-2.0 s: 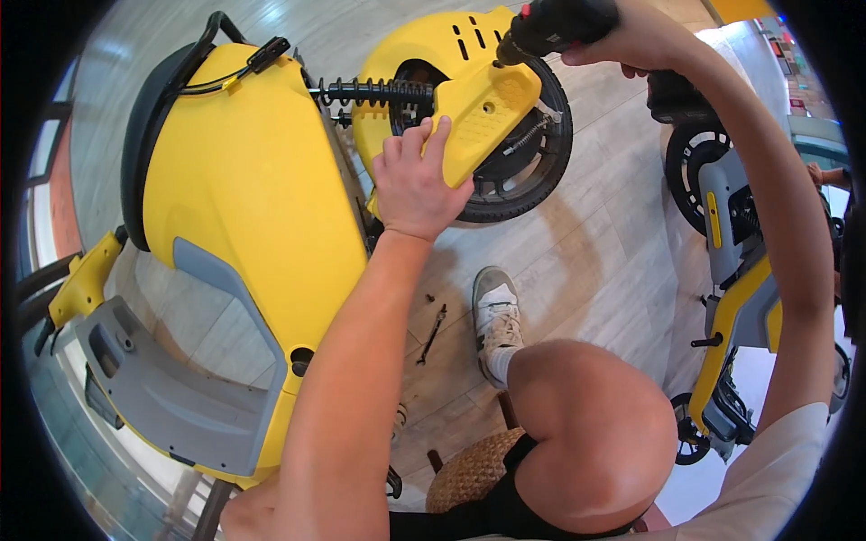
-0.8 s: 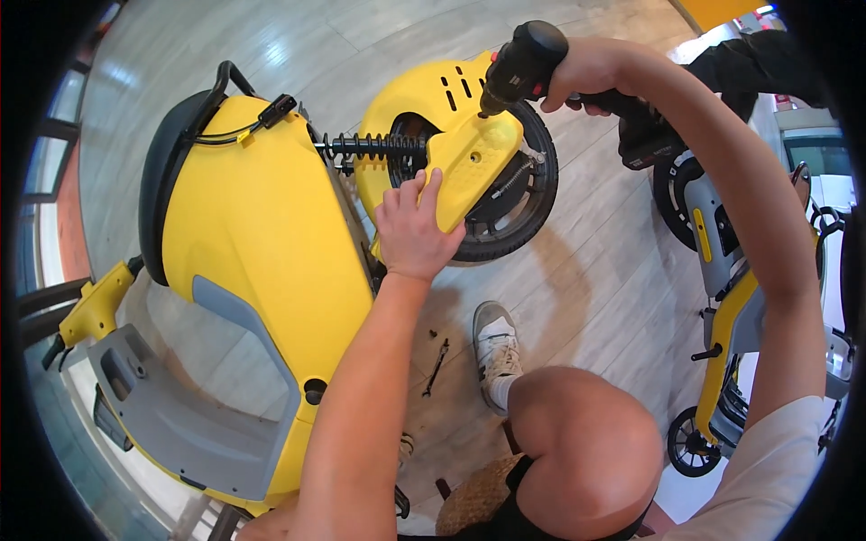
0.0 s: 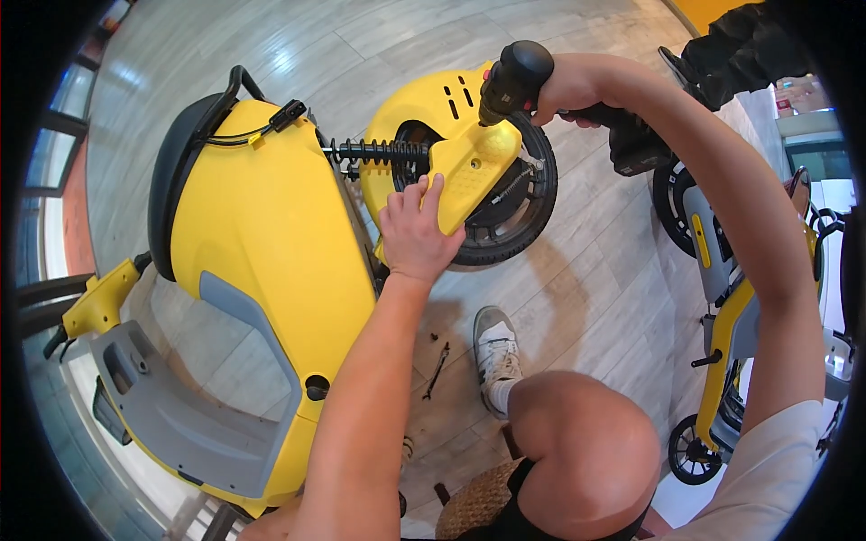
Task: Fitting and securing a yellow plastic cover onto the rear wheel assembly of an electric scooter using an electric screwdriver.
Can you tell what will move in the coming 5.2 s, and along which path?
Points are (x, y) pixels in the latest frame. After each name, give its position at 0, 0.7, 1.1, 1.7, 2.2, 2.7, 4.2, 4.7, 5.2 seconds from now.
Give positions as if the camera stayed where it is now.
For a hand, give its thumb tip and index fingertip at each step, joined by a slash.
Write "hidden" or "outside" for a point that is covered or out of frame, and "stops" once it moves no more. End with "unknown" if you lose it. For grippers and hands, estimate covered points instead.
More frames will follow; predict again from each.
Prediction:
black cordless electric screwdriver: (539, 91) (534, 90) (540, 99) (541, 97) (538, 97) (545, 97) (541, 96) (539, 98) (554, 74)
right hand: (536, 123)/(535, 109) (531, 121)/(531, 107) (532, 130)/(541, 125) (530, 130)/(533, 119) (530, 132)/(533, 121) (532, 129)/(537, 122) (535, 130)/(538, 124) (534, 130)/(540, 126) (581, 94)/(564, 79)

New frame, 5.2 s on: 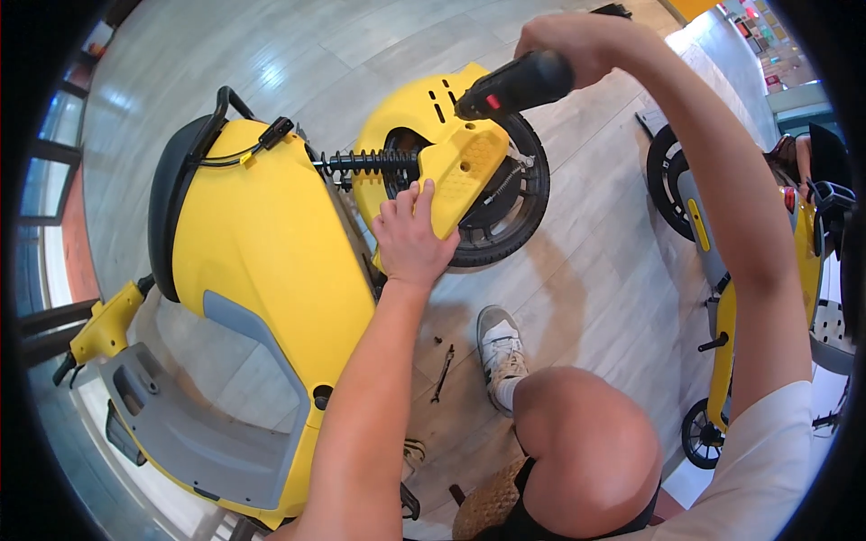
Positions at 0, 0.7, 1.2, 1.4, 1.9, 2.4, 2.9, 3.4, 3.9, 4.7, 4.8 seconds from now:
black cordless electric screwdriver: (534, 76) (610, 319) (585, 312) (582, 313) (584, 317) (584, 312) (585, 313) (584, 305) (591, 305) stops
small black screw: (438, 339) (438, 339) (438, 339) (438, 339) (435, 345) (443, 350) (433, 285) (397, 246) (383, 252) (403, 253) (406, 251)
left hand: (450, 233)/(431, 186) (439, 236)/(419, 191) (433, 240)/(407, 192) (432, 305)/(418, 276) (434, 349)/(426, 338) (440, 354)/(437, 346) (436, 292)/(428, 278) (398, 256)/(388, 242) (377, 258)/(371, 247) (401, 263)/(398, 249) (403, 261)/(399, 247)
right hand: (564, 93)/(546, 80) (600, 324)/(609, 316) (573, 325)/(589, 312) (569, 328)/(590, 312) (572, 332)/(595, 310) (570, 325)/(605, 297) (570, 326)/(591, 291) (567, 306)/(596, 273) (436, 256)/(443, 251) (432, 251)/(436, 246) (432, 252)/(436, 249)

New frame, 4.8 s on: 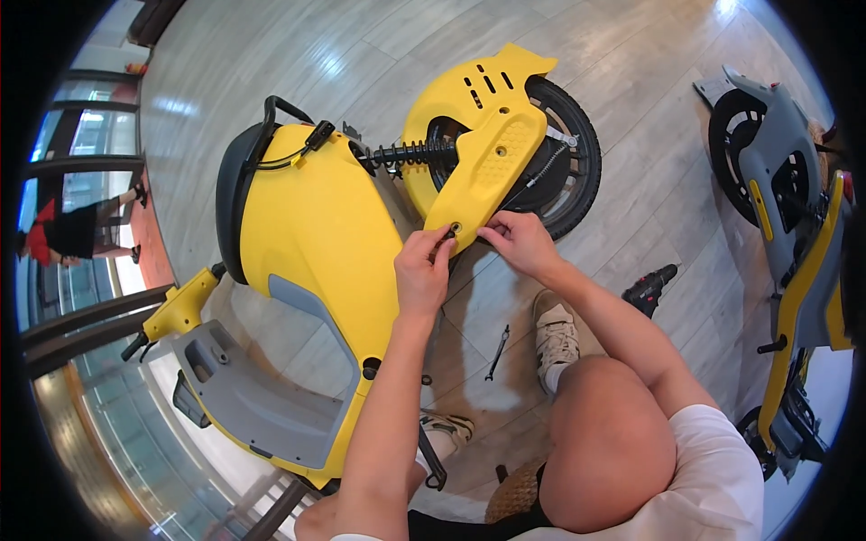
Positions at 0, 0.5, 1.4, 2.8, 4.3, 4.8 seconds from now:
small black screw: hidden hidden hidden hidden (488, 324) (494, 259)
right hand: (481, 232)/(487, 228) (474, 233)/(481, 234) (476, 232)/(482, 239) (479, 249)/(486, 248) (502, 337)/(502, 334) (502, 256)/(503, 244)

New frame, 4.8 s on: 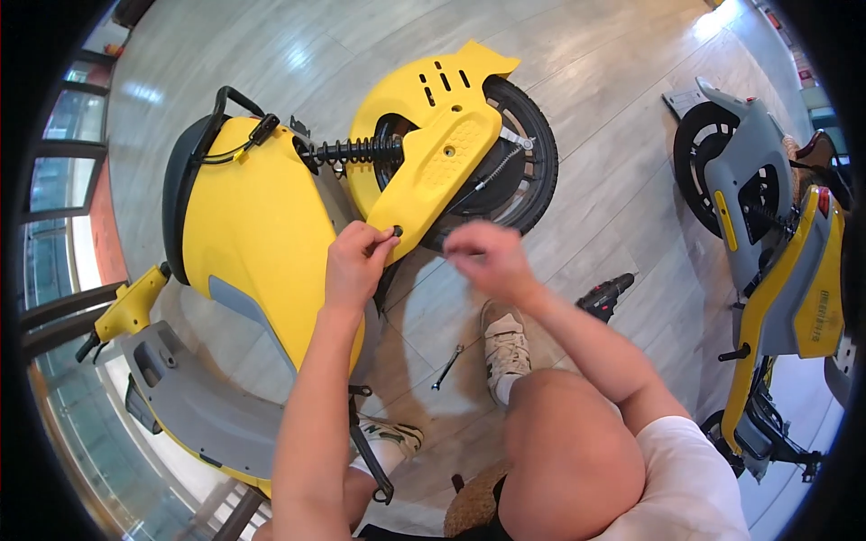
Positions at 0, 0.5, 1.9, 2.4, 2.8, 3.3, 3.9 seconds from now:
small black screw: (443, 265) (452, 150) (450, 151) (448, 150) (449, 153) (452, 151) (456, 150)
right hand: (449, 262)/(450, 249) (453, 159)/(459, 150) (457, 158)/(455, 147) (460, 151)/(454, 149) (457, 155)/(458, 152) (452, 157)/(460, 153) (603, 264)/(613, 260)

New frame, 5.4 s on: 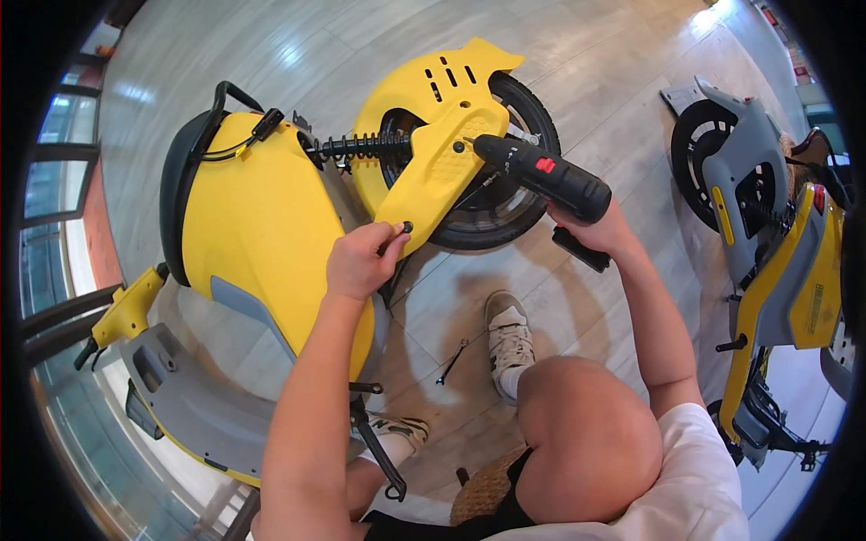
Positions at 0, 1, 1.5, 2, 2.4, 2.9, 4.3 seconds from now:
black cordless electric screwdriver: (552, 183) (543, 173) (544, 177) (535, 139) (505, 114) (521, 112) (518, 120)
right hand: (550, 210)/(549, 198) (564, 191)/(557, 175) (564, 202)/(559, 180) (553, 162)/(541, 148) (541, 139)/(535, 130) (555, 145)/(549, 129) (545, 156)/(541, 142)

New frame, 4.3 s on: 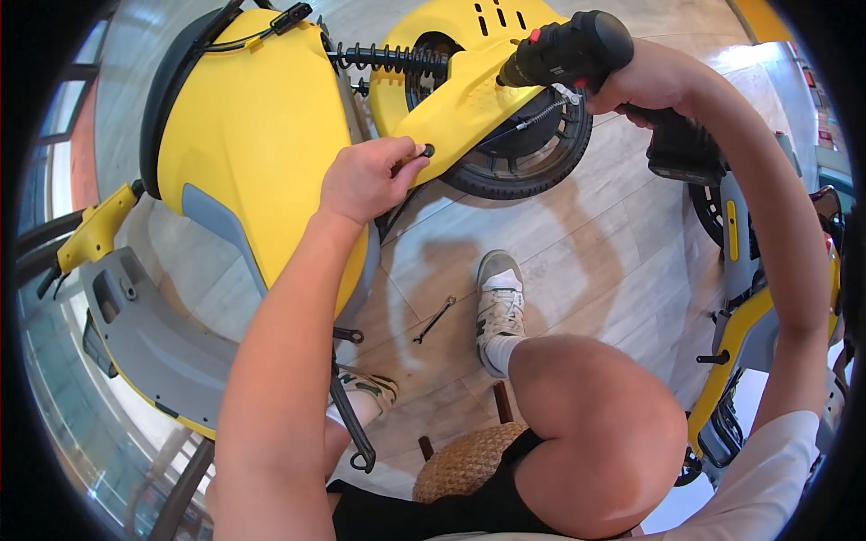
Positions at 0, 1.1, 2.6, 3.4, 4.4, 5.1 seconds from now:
black cordless electric screwdriver: (585, 61) (584, 101) (539, 172) (474, 186) (434, 117) (445, 108)
left hand: (426, 162)/(411, 159) (426, 163)/(410, 160) (430, 160)/(423, 149) (423, 156)/(422, 147) (454, 352)/(469, 303) (427, 332)/(427, 284)
right hand: (598, 109)/(593, 95) (627, 101)/(598, 80) (540, 215)/(539, 185) (529, 184)/(529, 168) (446, 161)/(456, 146) (437, 159)/(456, 145)

